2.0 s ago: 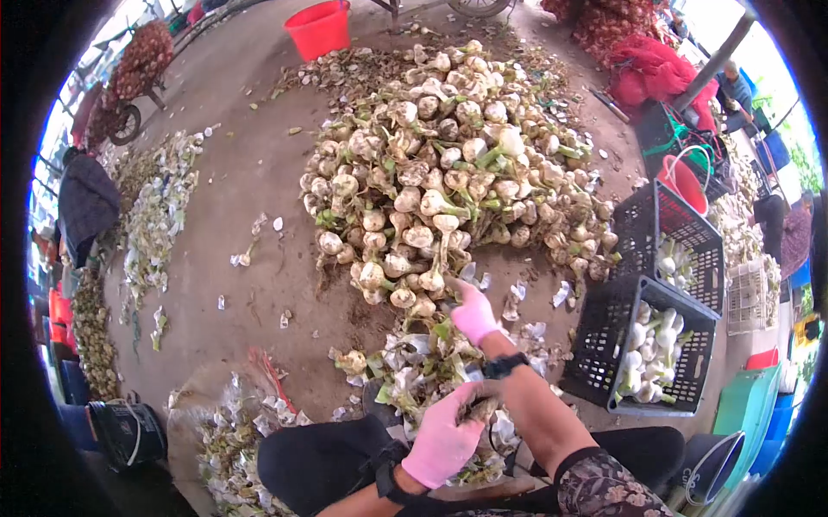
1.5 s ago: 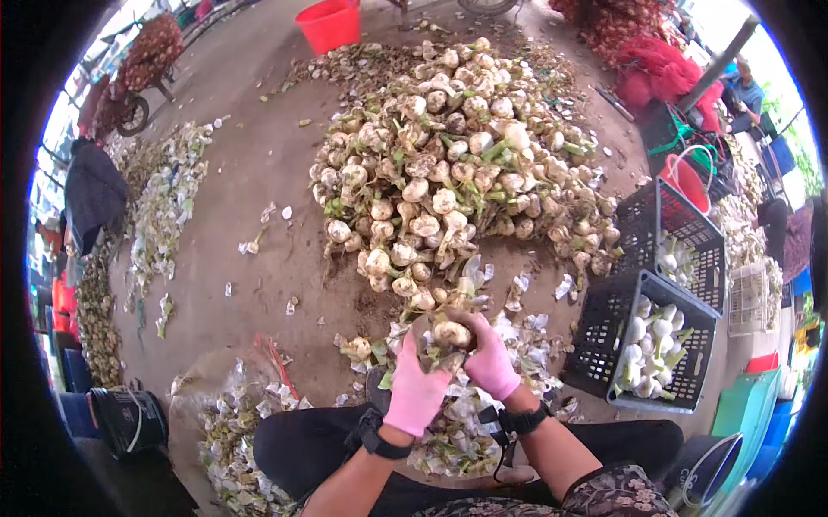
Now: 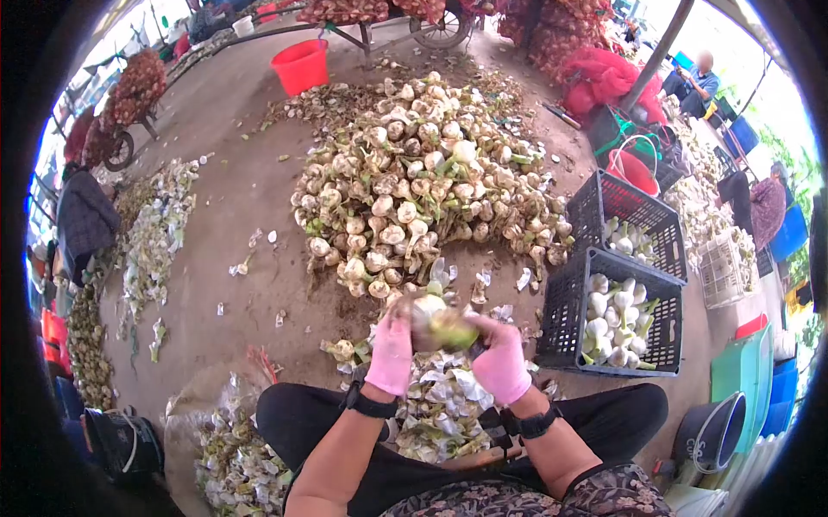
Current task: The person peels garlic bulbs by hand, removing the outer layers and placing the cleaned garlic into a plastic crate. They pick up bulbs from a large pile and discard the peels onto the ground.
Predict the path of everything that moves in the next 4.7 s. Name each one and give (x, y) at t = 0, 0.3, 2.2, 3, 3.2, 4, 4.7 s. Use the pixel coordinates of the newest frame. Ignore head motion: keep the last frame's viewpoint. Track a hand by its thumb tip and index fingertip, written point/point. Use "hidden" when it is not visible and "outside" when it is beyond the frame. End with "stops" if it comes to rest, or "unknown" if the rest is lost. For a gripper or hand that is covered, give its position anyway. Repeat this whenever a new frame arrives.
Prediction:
large garlic bulb with green stem: (431, 314) (425, 305) (476, 364) (468, 361) (475, 355) hidden hidden
garlic bulb with thick green stem: (342, 350) (342, 350) (342, 350) (342, 350) (342, 350) (344, 346) (464, 337)
left hand: (415, 308)/(422, 295) (422, 308)/(413, 293) (466, 364)/(474, 343) (482, 373)/(465, 319) (489, 373)/(473, 313) (346, 353)/(336, 345) (464, 346)/(456, 334)
right hand: (462, 346)/(449, 323) (454, 344)/(456, 306) (483, 334)/(482, 322) (479, 350)/(475, 334) (489, 342)/(485, 330) (551, 315)/(540, 307) (473, 361)/(470, 335)

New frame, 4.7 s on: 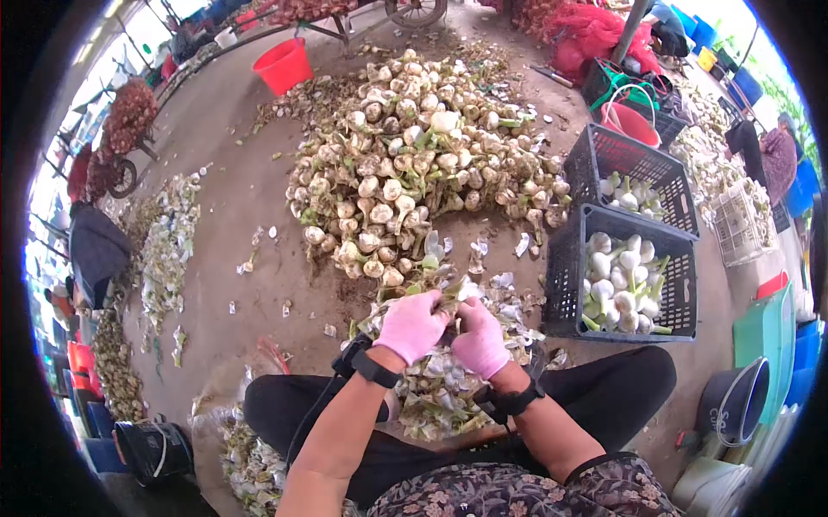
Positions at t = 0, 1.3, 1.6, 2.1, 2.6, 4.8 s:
garlic bulb with thick green stem: (444, 308) (422, 326) (429, 327) (441, 331) (435, 334) (588, 254)
left hand: (442, 316)/(435, 305) (418, 323)/(418, 302) (438, 348)/(425, 303) (444, 359)/(436, 310) (437, 337)/(436, 316) (398, 292)/(392, 284)
right hand: (457, 333)/(452, 305) (447, 328)/(448, 314) (464, 325)/(457, 309) (488, 324)/(474, 282) (464, 331)/(459, 318) (597, 285)/(591, 270)

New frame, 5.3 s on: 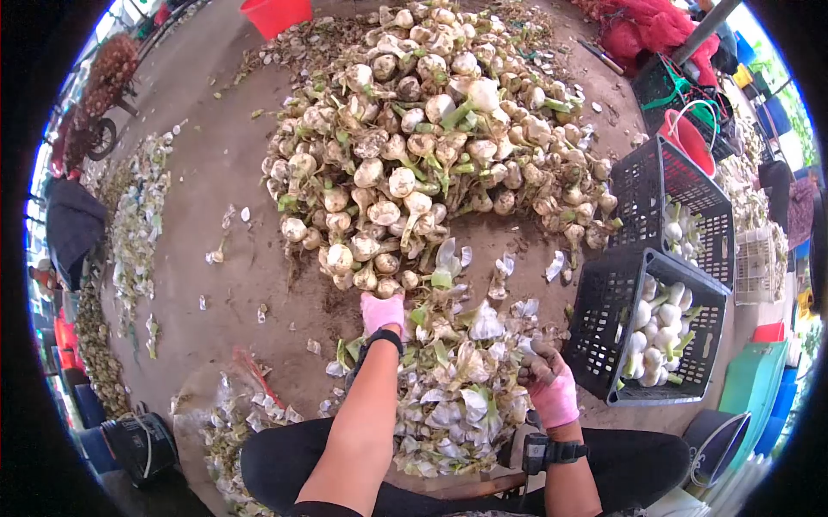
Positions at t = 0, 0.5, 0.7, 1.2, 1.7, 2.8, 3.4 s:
garlic bulb with green stem: (388, 287) (503, 374) (515, 417) (478, 451) (451, 458) (487, 453) (467, 455)
small paring knife: hidden hidden hidden hidden hidden (528, 431) (501, 452)
left hand: (401, 295)/(373, 294) (492, 396)/(506, 358) (508, 442)/(530, 403) (477, 474)/(480, 433) (443, 453)/(474, 438) (487, 471)/(479, 423) (469, 462)/(461, 412)
right hand: (537, 363)/(535, 346) (516, 385)/(514, 362) (543, 391)/(535, 370) (507, 442)/(499, 411) (499, 449)/(496, 429) (510, 438)/(514, 400) (507, 450)/(493, 438)

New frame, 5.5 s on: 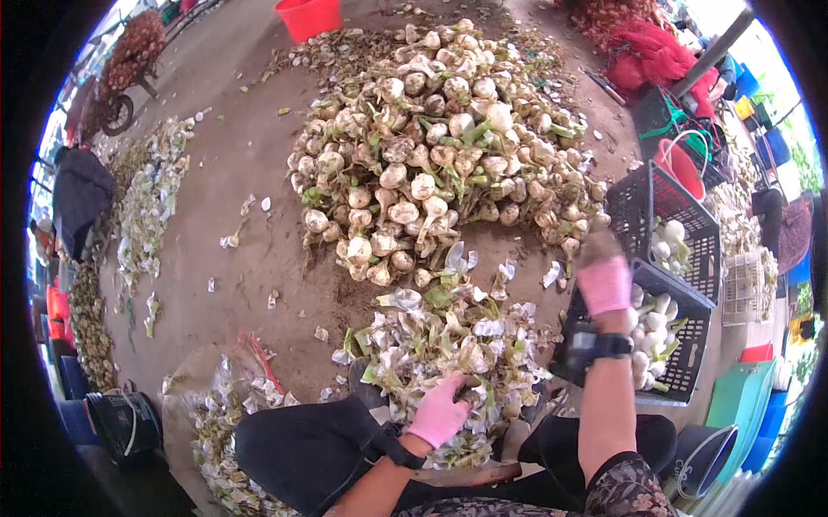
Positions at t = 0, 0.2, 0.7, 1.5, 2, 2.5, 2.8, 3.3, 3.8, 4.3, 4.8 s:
small garlic bulb with thin stem: (422, 277) (422, 277) (425, 345) (461, 378) (462, 372) (454, 362) (450, 359) (465, 373) (464, 375) (473, 397) (471, 384)
small paring knife: hidden hidden hidden hidden hidden hidden hidden (507, 411) (502, 411) (498, 381) hidden
left hand: (465, 401)/(468, 381) (457, 395)/(455, 372) (431, 367)/(414, 343) (461, 432)/(459, 396) (457, 432)/(457, 391) (445, 395)/(448, 369) (454, 404)/(450, 372) (465, 417)/(466, 380) (466, 416)/(469, 386) (456, 422)/(481, 406) (477, 409)/(466, 386)
right hand: (584, 251)/(585, 236) (442, 284)/(439, 268) (435, 354)/(426, 329) (471, 398)/(462, 387) (475, 400)/(471, 384) (479, 403)/(475, 382) (492, 399)/(484, 382) (509, 412)/(497, 372) (509, 413)/(497, 398) (510, 376)/(509, 366) (496, 423)/(483, 388)

